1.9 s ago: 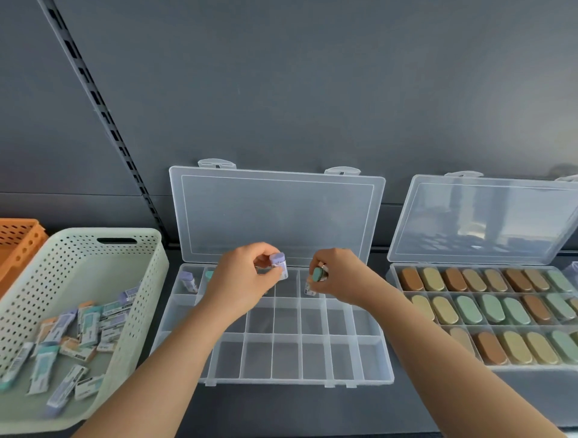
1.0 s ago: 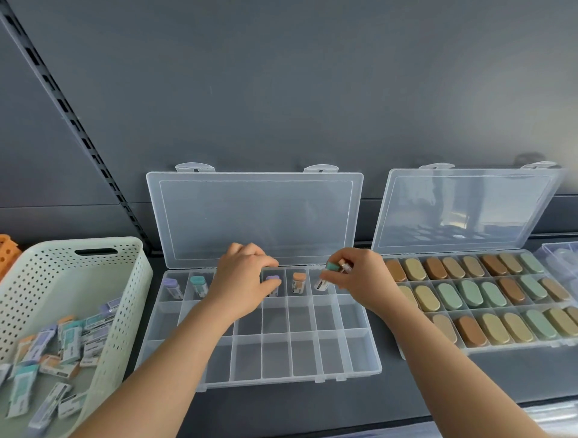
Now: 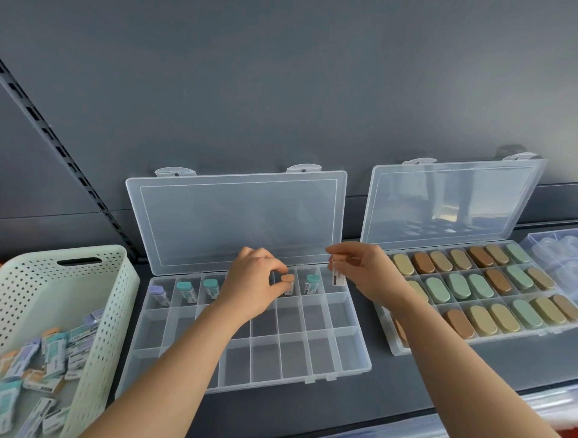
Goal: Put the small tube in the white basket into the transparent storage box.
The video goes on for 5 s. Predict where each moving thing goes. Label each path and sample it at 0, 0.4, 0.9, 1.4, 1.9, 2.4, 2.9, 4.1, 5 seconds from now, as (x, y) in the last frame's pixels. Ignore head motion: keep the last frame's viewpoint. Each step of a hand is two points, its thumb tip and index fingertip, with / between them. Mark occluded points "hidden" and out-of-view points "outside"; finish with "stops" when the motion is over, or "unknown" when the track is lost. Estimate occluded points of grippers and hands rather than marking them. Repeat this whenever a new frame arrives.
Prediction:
small tube with orange cap: (339, 271) (332, 282) stops
small tube with orange cap: hidden hidden hidden hidden hidden hidden hidden (30, 396) (26, 384)
small tube with teal cap: hidden hidden hidden hidden hidden hidden (56, 354) (33, 328) outside
small tube with orange cap: hidden hidden hidden hidden hidden hidden hidden (57, 312) (73, 308)
left hand: (292, 276)/(289, 269) (271, 287)/(267, 266) (268, 281)/(264, 282) (268, 277)/(265, 278) (269, 276)/(263, 269) (91, 316)/(96, 302) (59, 378)/(72, 331) (15, 367)/(47, 333) outside
right hand: (335, 258)/(327, 247) (331, 272)/(323, 266) (327, 274)/(320, 267) (329, 274)/(322, 267) (325, 274)/(320, 255) (163, 294)/(161, 278) (59, 328)/(62, 308) (47, 310)/(64, 307) (21, 389)/(25, 378)

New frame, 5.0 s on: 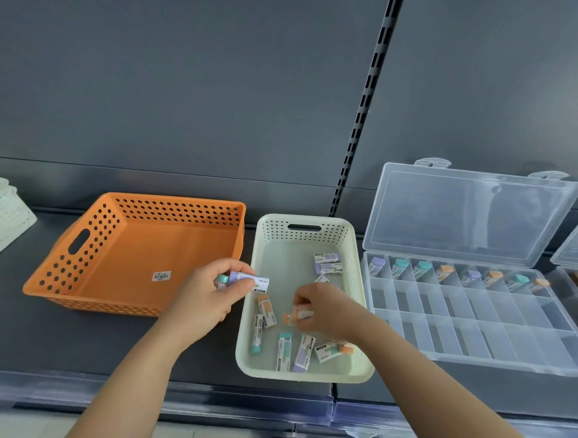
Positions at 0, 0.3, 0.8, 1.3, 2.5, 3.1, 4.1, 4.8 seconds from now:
small tube with purple cap: (249, 281) (313, 266) (390, 287) (385, 295) hidden hidden (386, 298) (386, 298)
small tube with orange cap: (298, 316) (368, 269) (432, 278) (419, 284) hidden hidden (414, 299) (414, 299)
small tube with teal cap: (222, 281) (281, 266) (391, 279) hidden (455, 289) (451, 299) hidden (442, 300)
small tube with orange cap: (369, 263) (387, 263) (467, 272) (448, 277) (496, 283) (479, 290) hidden (466, 303)
small tube with teal cap: hidden hidden hidden hidden (333, 286) (333, 286) hidden (320, 279)
left hand: (253, 280)/(258, 275) (313, 268)/(305, 256) (395, 280)/(396, 279) (394, 286)/(385, 283) (450, 290)/(454, 278) (452, 296)/(448, 283) (398, 280)/(391, 270) (326, 284)/(320, 280)
right hand: (295, 319)/(294, 312) (363, 265)/(363, 272) (438, 273)/(440, 271) (418, 282)/(422, 278) (487, 275)/(479, 272) (470, 287)/(471, 286) (432, 275)/(423, 262) (355, 286)/(349, 267)

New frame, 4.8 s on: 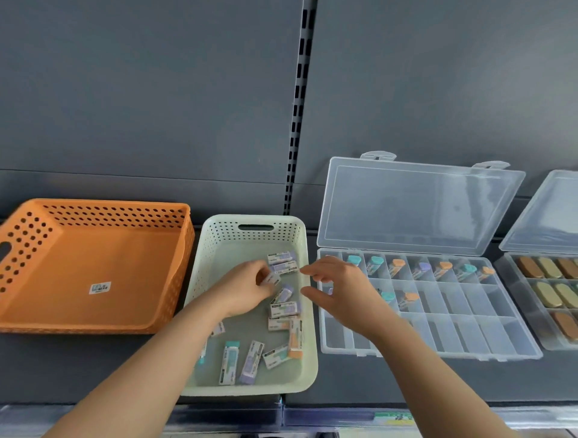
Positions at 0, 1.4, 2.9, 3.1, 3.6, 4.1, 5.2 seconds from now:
small tube with purple cap: (283, 296) (207, 275) (450, 284) (442, 288) (431, 301) stops
small tube with purple cap: hidden hidden (488, 285) (487, 286) (469, 291) (458, 303) (458, 305)
small tube with teal cap: (270, 281) (183, 263) (441, 282) (437, 288) (432, 295) (435, 290) (504, 280)
small tube with purple cap: hidden (270, 269) (541, 279) (540, 279) (509, 284) (488, 294) (568, 287)
left hand: (277, 286)/(272, 281) (207, 268)/(208, 266) (454, 278)/(452, 275) (445, 283)/(443, 281) (443, 291)/(433, 288) (456, 299)/(442, 280) (493, 285)/(505, 262)
right hand: (302, 288)/(297, 268) (270, 281)/(274, 260) (497, 279)/(496, 272) (496, 277)/(499, 275) (472, 283)/(473, 281) (456, 297)/(454, 292) (551, 277)/(541, 275)

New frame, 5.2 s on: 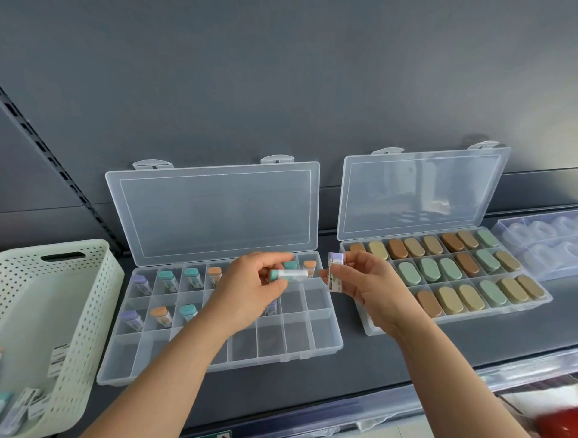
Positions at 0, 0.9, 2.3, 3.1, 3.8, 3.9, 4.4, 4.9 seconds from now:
small tube with teal cap: (288, 274) (291, 295) hidden (289, 297) stops
small tube with purple cap: (335, 272) (324, 284) hidden (309, 297) stops
small tube with orange cap: (59, 368) (59, 368) (59, 368) (59, 368) (50, 350) (8, 329) outside outside
small tube with purple cap: (62, 351) (62, 351) (62, 351) (58, 352) (39, 344) outside outside outside
small tube with purple cap: (17, 413) (17, 413) (17, 413) (17, 413) (17, 413) (17, 413) (17, 409) outside
left hand: (283, 280)/(293, 254) (301, 289)/(298, 277) (217, 292)/(213, 285) (79, 348)/(77, 341) (46, 353)/(57, 339) (4, 337)/(12, 327) outside outside
right hand: (332, 263)/(330, 262) (324, 278)/(324, 273) (250, 283)/(246, 267) (71, 332)/(61, 318) (75, 326)/(66, 313) (63, 334)/(55, 322) (17, 403)/(20, 387) outside

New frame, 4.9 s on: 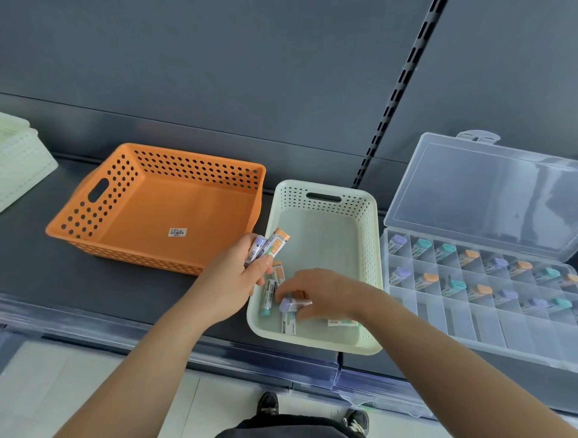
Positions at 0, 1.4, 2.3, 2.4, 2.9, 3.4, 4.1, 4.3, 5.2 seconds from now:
small tube with orange cap: (274, 244) (423, 291) (403, 310) (402, 311) (403, 312) hidden hidden hidden hidden
small tube with teal cap: (288, 321) (458, 286) (438, 308) (435, 311) (431, 318) stops
small tube with purple cap: (255, 249) (413, 281) (402, 302) (403, 302) (403, 297) (470, 281) (484, 314) (468, 318) (462, 322)
small tube with purple cap: (294, 304) (505, 286) (461, 300) (454, 301) (448, 312) (546, 309) (531, 312) (525, 312) (496, 325)
left hand: (269, 253)/(275, 253) (426, 288)/(434, 282) (416, 302)/(400, 294) (417, 302)/(400, 294) (421, 307)/(405, 295) (476, 263)/(497, 282) (498, 317)/(478, 314) (470, 325)/(467, 318) (472, 325)/(462, 313)
right hand: (292, 313)/(274, 298) (475, 288)/(472, 283) (444, 304)/(452, 305) (440, 306)/(442, 302) (432, 310)/(437, 302) (547, 281)/(519, 297) (539, 298)/(529, 300) (527, 304)/(533, 308) (495, 318)/(494, 319)

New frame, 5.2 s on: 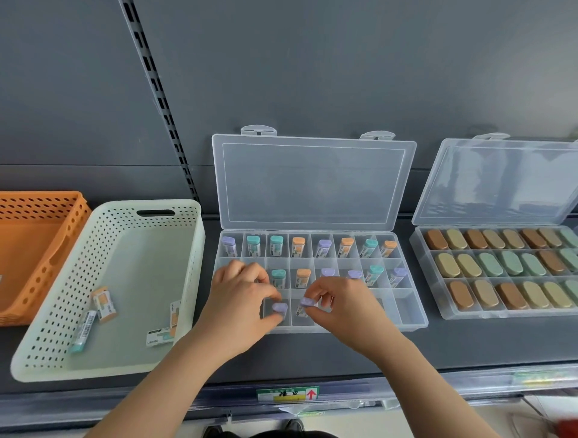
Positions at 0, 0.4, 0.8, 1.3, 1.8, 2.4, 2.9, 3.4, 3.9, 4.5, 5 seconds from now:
small tube with orange cap: (174, 317) (174, 317) (174, 317) (166, 340) (145, 321) (43, 268) outside outside outside outside (207, 273)
small tube with teal cap: (160, 337) (160, 337) (160, 337) (160, 337) (160, 337) (67, 269) (14, 284) (10, 285) (10, 301) (5, 277) (236, 281)
small tube with orange cap: (104, 303) (104, 303) (104, 303) (104, 303) (104, 303) (104, 303) (119, 295) (107, 308) (94, 323) (139, 267) (351, 271)
small tube with teal cap: (84, 331) (84, 331) (84, 331) (84, 331) (84, 331) (84, 331) (84, 331) (84, 331) (66, 353) (111, 259) (322, 260)
left hand: (287, 311)/(281, 301) (268, 296)/(268, 280) (164, 304)/(168, 281) (177, 325)/(173, 313) (146, 332)/(155, 312) (63, 278)/(72, 265) (43, 304)/(12, 284) (38, 302)/(13, 284) (32, 314)/(15, 300) outside/(24, 281) (252, 274)/(246, 261)
right hand: (303, 299)/(306, 300) (303, 300)/(301, 283) (208, 285)/(207, 265) (181, 272)/(183, 253) (182, 270)/(182, 253) (141, 287)/(142, 265) (106, 317)/(108, 285) (65, 350)/(83, 311) (49, 369)/(70, 331) (101, 260)/(106, 257) (322, 261)/(319, 250)

